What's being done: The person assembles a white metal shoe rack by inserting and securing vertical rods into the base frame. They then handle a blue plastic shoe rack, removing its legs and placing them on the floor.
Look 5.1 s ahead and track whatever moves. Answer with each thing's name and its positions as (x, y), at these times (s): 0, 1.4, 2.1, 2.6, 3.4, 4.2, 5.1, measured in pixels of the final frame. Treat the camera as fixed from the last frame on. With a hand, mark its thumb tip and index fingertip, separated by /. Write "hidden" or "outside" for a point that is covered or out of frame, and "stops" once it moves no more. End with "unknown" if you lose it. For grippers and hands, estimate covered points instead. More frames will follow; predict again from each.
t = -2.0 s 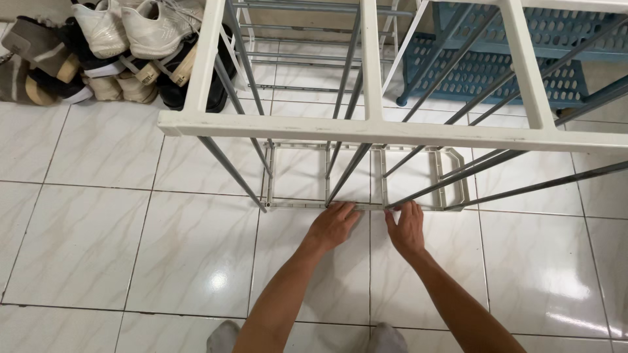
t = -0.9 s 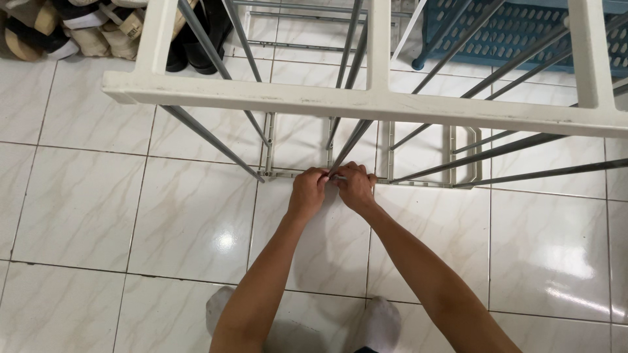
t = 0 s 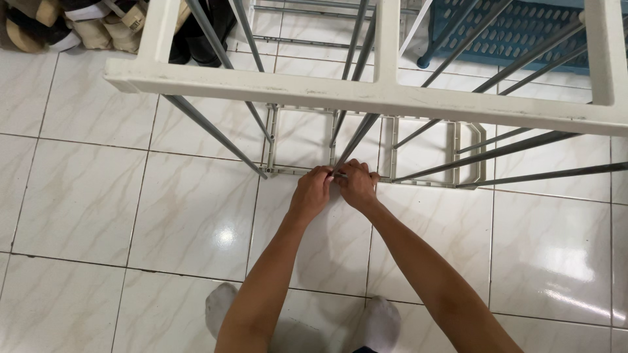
white shoe rack with grey metal rods: (400, 93) (398, 105) (403, 116) (402, 122) (395, 131) (391, 130) (391, 121)
left hand: (330, 176)/(332, 171) (336, 176)/(335, 170) (323, 165)/(324, 157) (328, 163)/(333, 157) (328, 161)/(330, 154) (331, 158)/(335, 155) (338, 151)/(336, 146)
right hand: (341, 180)/(337, 174) (343, 184)/(338, 182) (340, 177)/(343, 174) (335, 171)/(338, 155) (329, 171)/(337, 159) (326, 175)/(335, 161) (334, 170)/(335, 166)

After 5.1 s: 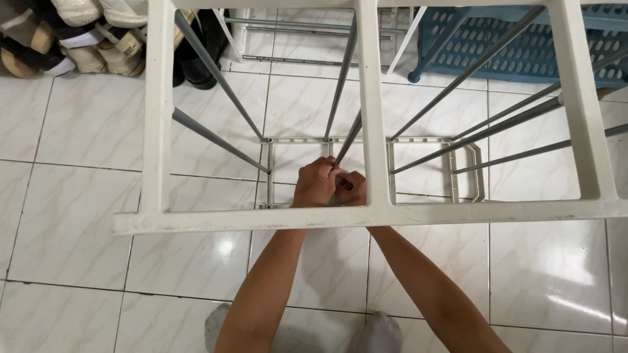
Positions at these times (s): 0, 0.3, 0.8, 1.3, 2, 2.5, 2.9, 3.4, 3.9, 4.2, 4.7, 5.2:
white shoe rack with grey metal rods: (391, 137) (394, 148) (394, 142) (388, 159) (389, 181) (382, 183) (387, 181) (393, 185) (382, 148) (388, 155) (422, 134) (450, 119)
left hand: (338, 168)/(336, 163) (340, 170)/(337, 164) (338, 172)/(337, 169) (319, 166)/(315, 154) (326, 149)/(326, 144) (328, 146)/(329, 145) (335, 141)/(332, 139) (334, 146)/(332, 141) (309, 173)/(313, 158) (318, 204)/(319, 191) (317, 207)/(322, 200) (311, 198)/(311, 194)
right hand: (335, 185)/(336, 181) (340, 189)/(339, 185) (338, 195)/(340, 181) (337, 177)/(341, 158) (332, 172)/(331, 151) (330, 169)/(335, 149) (334, 169)/(337, 151) (338, 174)/(335, 155) (328, 199)/(328, 180) (328, 193)/(325, 184) (350, 175)/(350, 165) (375, 168)/(378, 163)

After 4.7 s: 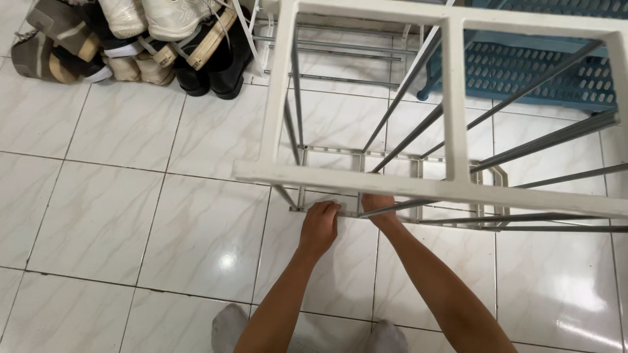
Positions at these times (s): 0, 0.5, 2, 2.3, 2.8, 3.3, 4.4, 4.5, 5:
white shoe rack with grey metal rods: (437, 147) (464, 133) (456, 144) (453, 148) (449, 153) (463, 126) (459, 141) (457, 139) (451, 147)
left hand: (333, 214)/(339, 207) (327, 205)/(328, 201) (318, 191)/(318, 188) (320, 190)/(316, 187) (317, 193)/(315, 192) (295, 185)/(307, 174) (324, 149)/(326, 145) stops
right hand: (365, 186)/(366, 176) (391, 178)/(393, 174) (330, 199)/(324, 193) (329, 197)/(324, 194) (328, 196)/(323, 193) (334, 201)/(330, 190) (321, 179)/(330, 163) stops

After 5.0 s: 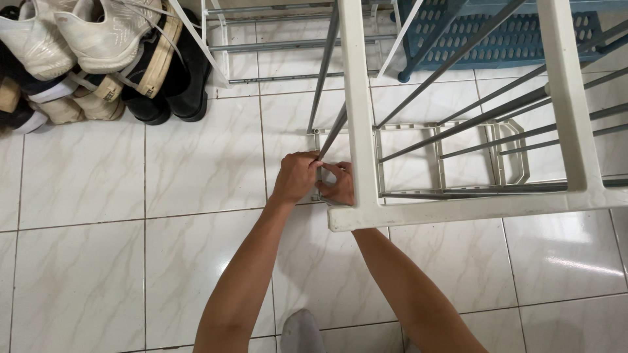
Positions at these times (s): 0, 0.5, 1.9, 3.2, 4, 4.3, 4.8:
white shoe rack with grey metal rods: (461, 132) (460, 136) (467, 125) (455, 162) (458, 164) (458, 166) (454, 162)
left hand: (320, 159)/(318, 159) (322, 159)/(323, 155) (330, 160)/(324, 161) (303, 152)/(304, 149) stops
right hand: (319, 184)/(326, 164) (320, 181)/(325, 165) (332, 188)/(329, 167) (308, 179)/(310, 155) stops

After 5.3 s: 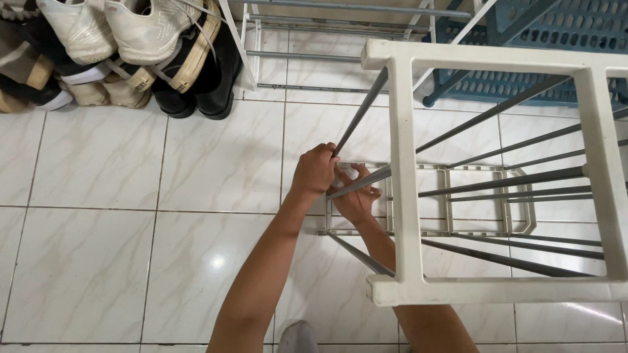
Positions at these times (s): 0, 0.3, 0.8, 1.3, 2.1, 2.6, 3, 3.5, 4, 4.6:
white shoe rack with grey metal rods: (476, 186) (472, 184) (477, 154) (476, 161) (485, 149) (486, 148) (495, 152) (531, 153) (549, 161) (567, 153)
left hand: (338, 156)/(335, 150) (333, 158)/(334, 149) (328, 176)/(336, 166) (336, 184)/(336, 179) (328, 210)/(337, 199) (342, 208)/(337, 200) (345, 209)/(340, 201) (357, 214)/(343, 209) (470, 230)/(453, 206) (465, 216)/(453, 212)
right hand: (329, 190)/(337, 169) (328, 192)/(335, 172) (339, 202)/(339, 191) (336, 205)/(338, 191) (343, 217)/(341, 206) (341, 214)/(339, 210) (345, 214)/(342, 208) (434, 257)/(434, 249) (488, 217)/(491, 211) (541, 234)/(539, 224)

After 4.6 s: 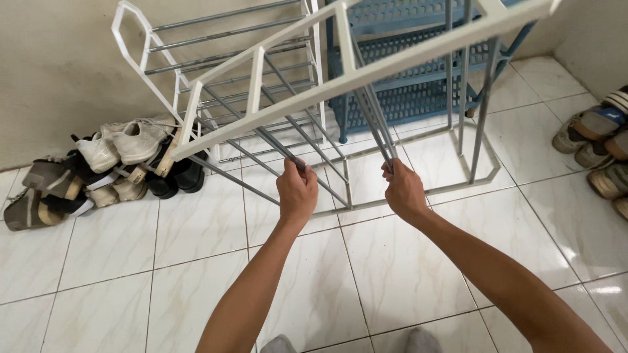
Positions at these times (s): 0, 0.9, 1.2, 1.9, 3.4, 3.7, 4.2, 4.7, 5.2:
white shoe rack with grey metal rods: (353, 118) (310, 122) (306, 127) (302, 123) (303, 143) (301, 149) (302, 143) (303, 134) (303, 134)
left hand: (310, 165)/(303, 165) (290, 198)/(295, 204) (294, 201)/(296, 212) (349, 164)/(338, 159) (346, 194)/(339, 191) (346, 191)/(336, 197) (348, 192)/(339, 195) (357, 161)/(347, 154) (357, 159)/(342, 165)
right hand: (393, 177)/(387, 170) (346, 168)/(323, 156) (339, 170)/(319, 161) (438, 120)/(437, 119) (403, 162)/(393, 169) (403, 160)/(385, 167) (410, 167)/(401, 171) (436, 122)/(423, 122) (420, 121)/(410, 119)

